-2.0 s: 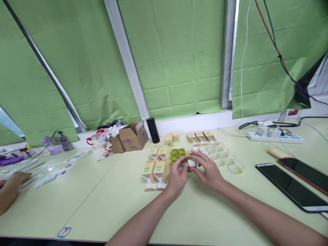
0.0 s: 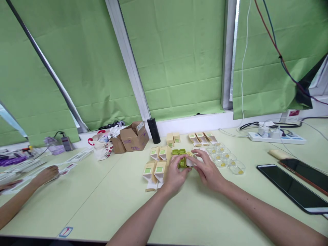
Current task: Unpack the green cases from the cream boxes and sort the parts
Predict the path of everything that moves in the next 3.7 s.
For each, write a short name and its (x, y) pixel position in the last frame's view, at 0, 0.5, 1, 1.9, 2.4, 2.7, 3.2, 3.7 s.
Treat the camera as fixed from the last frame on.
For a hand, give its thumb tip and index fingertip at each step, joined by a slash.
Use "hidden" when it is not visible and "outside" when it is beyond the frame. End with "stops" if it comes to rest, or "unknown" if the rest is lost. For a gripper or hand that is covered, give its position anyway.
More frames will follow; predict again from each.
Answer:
small white rounded piece: (190, 162) (193, 162) (192, 163) (190, 163) (193, 163) (193, 161) (198, 156) (201, 152)
left hand: (189, 169)/(188, 156) (190, 169)/(186, 161) (189, 163)/(189, 156) (188, 163)/(191, 160) (193, 169)/(191, 158) (193, 166)/(190, 157) (191, 163)/(187, 157) (183, 159)/(179, 151)
right hand: (197, 166)/(187, 157) (192, 165)/(191, 160) (193, 166)/(188, 159) (194, 165)/(187, 160) (194, 165)/(189, 159) (194, 162)/(190, 159) (199, 154)/(195, 154) (204, 149)/(198, 151)

